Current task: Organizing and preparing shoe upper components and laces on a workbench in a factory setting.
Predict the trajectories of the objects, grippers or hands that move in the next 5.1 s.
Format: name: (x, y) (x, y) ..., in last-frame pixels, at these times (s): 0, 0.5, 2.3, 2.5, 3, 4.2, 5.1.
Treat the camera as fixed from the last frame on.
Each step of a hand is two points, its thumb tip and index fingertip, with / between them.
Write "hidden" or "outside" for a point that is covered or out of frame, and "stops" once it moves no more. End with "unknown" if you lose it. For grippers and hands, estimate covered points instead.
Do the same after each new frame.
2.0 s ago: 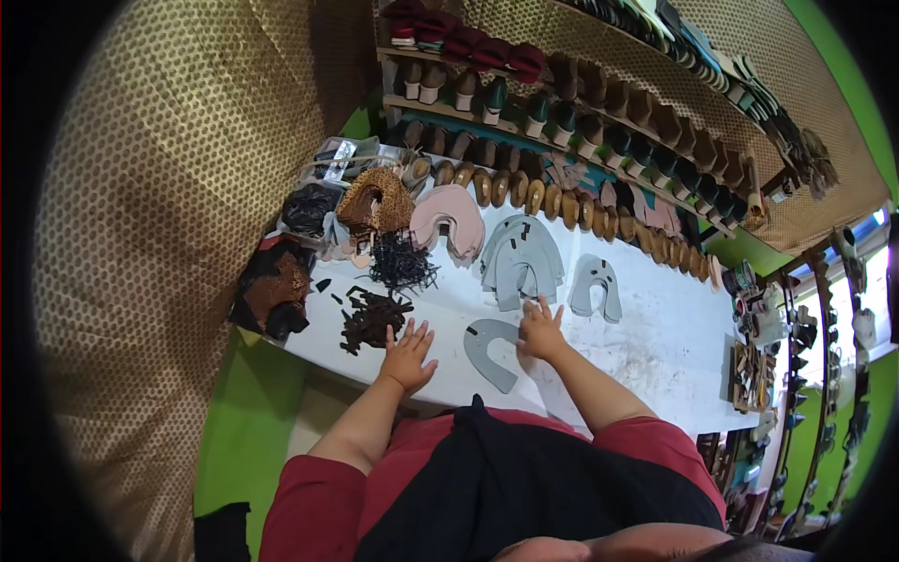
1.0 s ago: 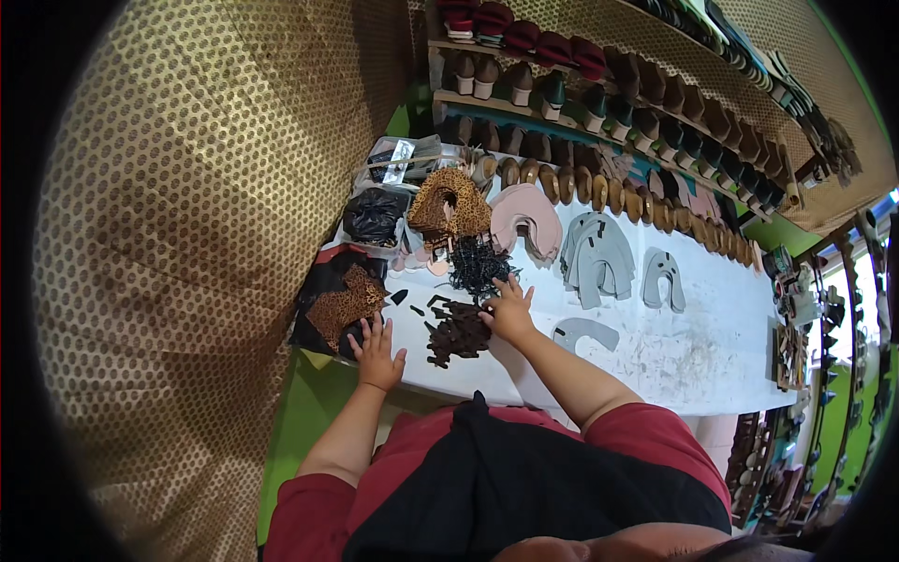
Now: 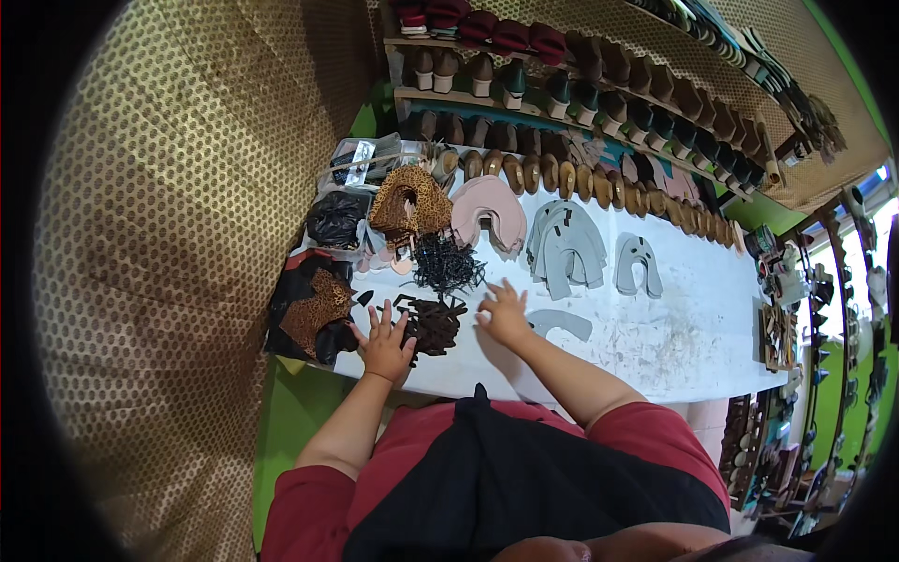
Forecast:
small dark strip: hidden (434, 297) hidden (538, 323) (545, 322) (547, 320) (552, 319)
left hand: (412, 341)/(403, 315) (402, 357)/(396, 333) (507, 361)/(505, 335) (519, 360)/(516, 332) (518, 352)/(507, 325) (534, 323)/(529, 322) (532, 329)/(529, 328)
right hand: (478, 319)/(481, 313) (436, 313)/(434, 313) unknown

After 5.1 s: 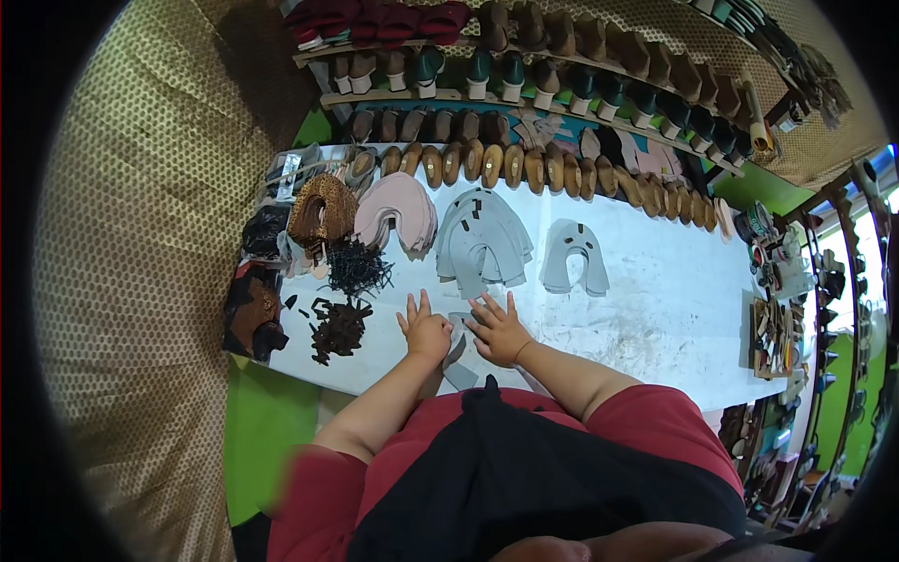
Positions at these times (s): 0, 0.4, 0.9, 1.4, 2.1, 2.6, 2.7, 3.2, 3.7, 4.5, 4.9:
small dark strip: hidden hidden hidden hidden hidden hidden (378, 306) (467, 335) (450, 340) (446, 351) (445, 350)
left hand: (449, 329)/(448, 329) (437, 330)/(438, 331) (435, 329)/(436, 307) (461, 359)/(456, 321) (341, 354)/(325, 320) (320, 361)/(310, 332) (320, 359)/(311, 330) (352, 355)/(350, 324) (422, 370)/(435, 340) (434, 342)/(433, 317) (441, 338)/(435, 332)
right hand: (477, 343)/(470, 325) (478, 342)/(469, 324) (479, 341)/(469, 322) (480, 338)/(472, 319) (413, 320)/(418, 313) (371, 314)/(382, 312) (378, 313)/(385, 311) (466, 340)/(471, 338) (448, 346)/(456, 342) (446, 366)/(448, 341) (442, 367)/(446, 343)

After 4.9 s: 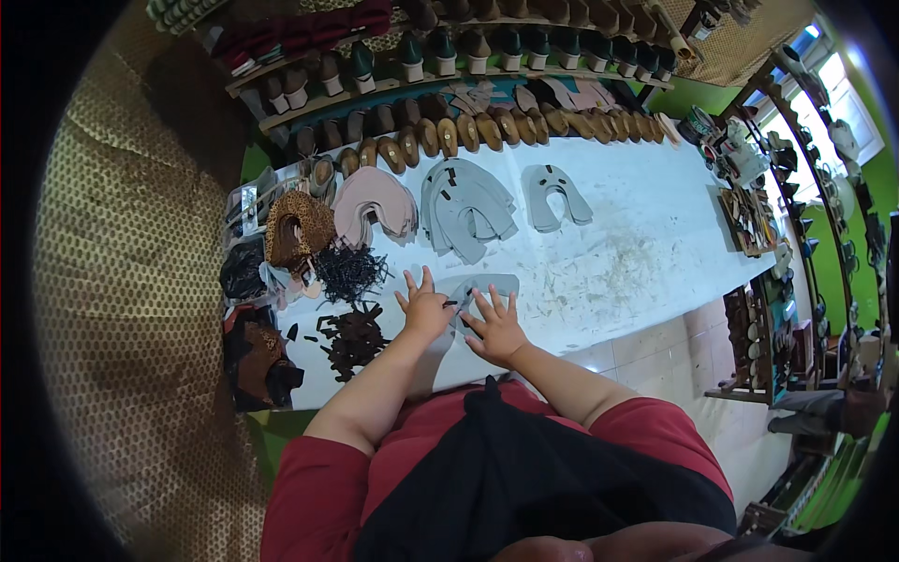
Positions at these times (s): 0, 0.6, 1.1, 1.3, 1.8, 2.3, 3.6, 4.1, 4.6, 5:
grey U-shaped shoe upper: (464, 292) (469, 291) (475, 294) (476, 293) (475, 293) (477, 293) (484, 287) (456, 302) stops
small dark strip: (423, 296) (423, 296) (423, 296) (423, 296) (423, 296) (423, 296) (423, 296) (423, 296) (423, 296) (390, 311)
left hand: (456, 312)/(447, 309) (451, 310)/(453, 305) (454, 313)/(453, 313) (452, 310)/(453, 309) (453, 314)/(456, 311) (454, 311)/(454, 310) (465, 318)/(472, 286) (419, 341)/(411, 303) (352, 380)/(328, 348) unknown
right hand: (468, 339)/(463, 315) (470, 338)/(466, 319) (473, 336)/(479, 331) (475, 336)/(480, 331) (469, 342)/(475, 335) (474, 337)/(480, 333) (484, 321)/(485, 297) (468, 341)/(460, 308) (436, 300)/(439, 290) (409, 308)/(412, 303)

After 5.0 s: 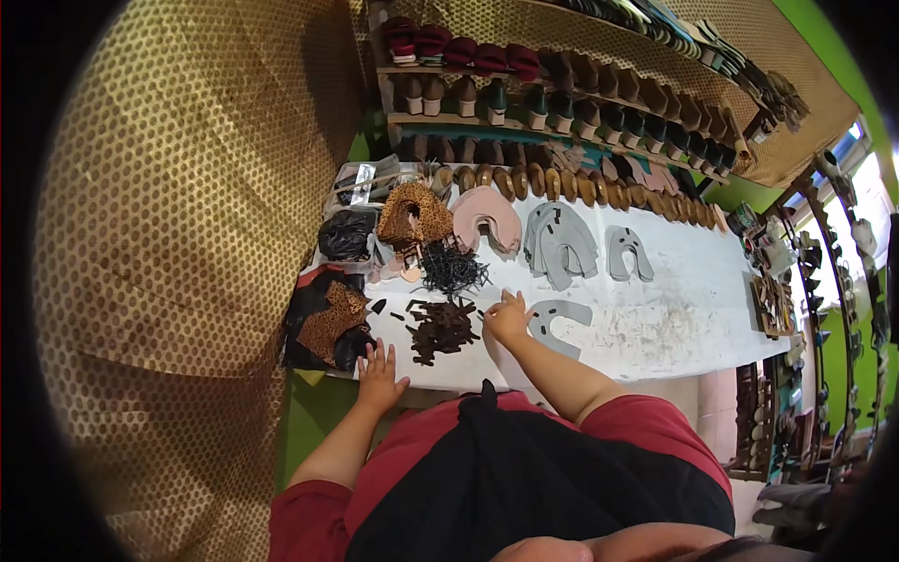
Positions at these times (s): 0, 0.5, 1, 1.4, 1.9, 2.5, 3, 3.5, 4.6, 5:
right hand: (489, 317)/(491, 314) (541, 339)/(544, 310) (546, 346)/(533, 326) (557, 342)/(533, 330) (549, 348)/(531, 329) (542, 353)/(531, 317) (524, 354)/(533, 323) (529, 359)/(539, 328) (529, 358)/(527, 318) (531, 350)/(531, 312)

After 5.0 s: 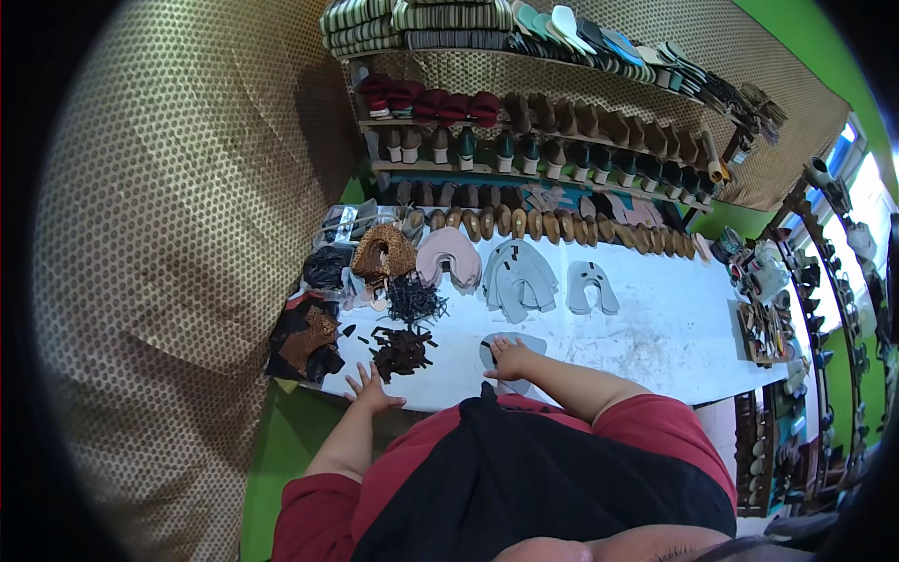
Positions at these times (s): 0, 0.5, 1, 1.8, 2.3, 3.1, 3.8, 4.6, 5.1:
grey U-shaped shoe upper: (492, 343) (492, 343) (492, 343) (494, 348) (545, 321) (587, 273) (585, 272) stops
right hand: (488, 380)/(492, 344) (490, 394)/(497, 367) (489, 375)/(496, 359) (490, 355)/(482, 339) (556, 314)/(553, 309) (592, 270)/(590, 268) (594, 269)/(596, 269) (591, 282)/(594, 282) (571, 289)/(582, 268)

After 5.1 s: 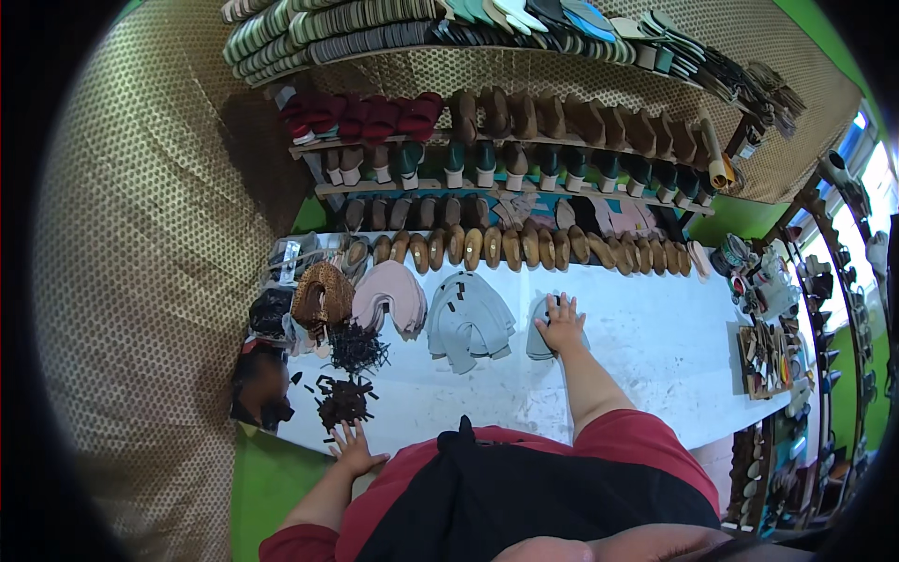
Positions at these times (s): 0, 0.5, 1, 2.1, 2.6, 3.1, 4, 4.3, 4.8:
grey U-shaped shoe upper: (465, 313) (464, 309) (449, 331) (401, 416) stops
small dark strip: hidden hidden hidden hidden hidden (360, 418) (426, 402) stops
right hand: (537, 321)/(551, 295) (472, 315)/(476, 300) (453, 335)/(455, 331) (426, 443)/(413, 415) (404, 419)/(405, 408) (366, 426)/(364, 418) (429, 404)/(428, 401) stops

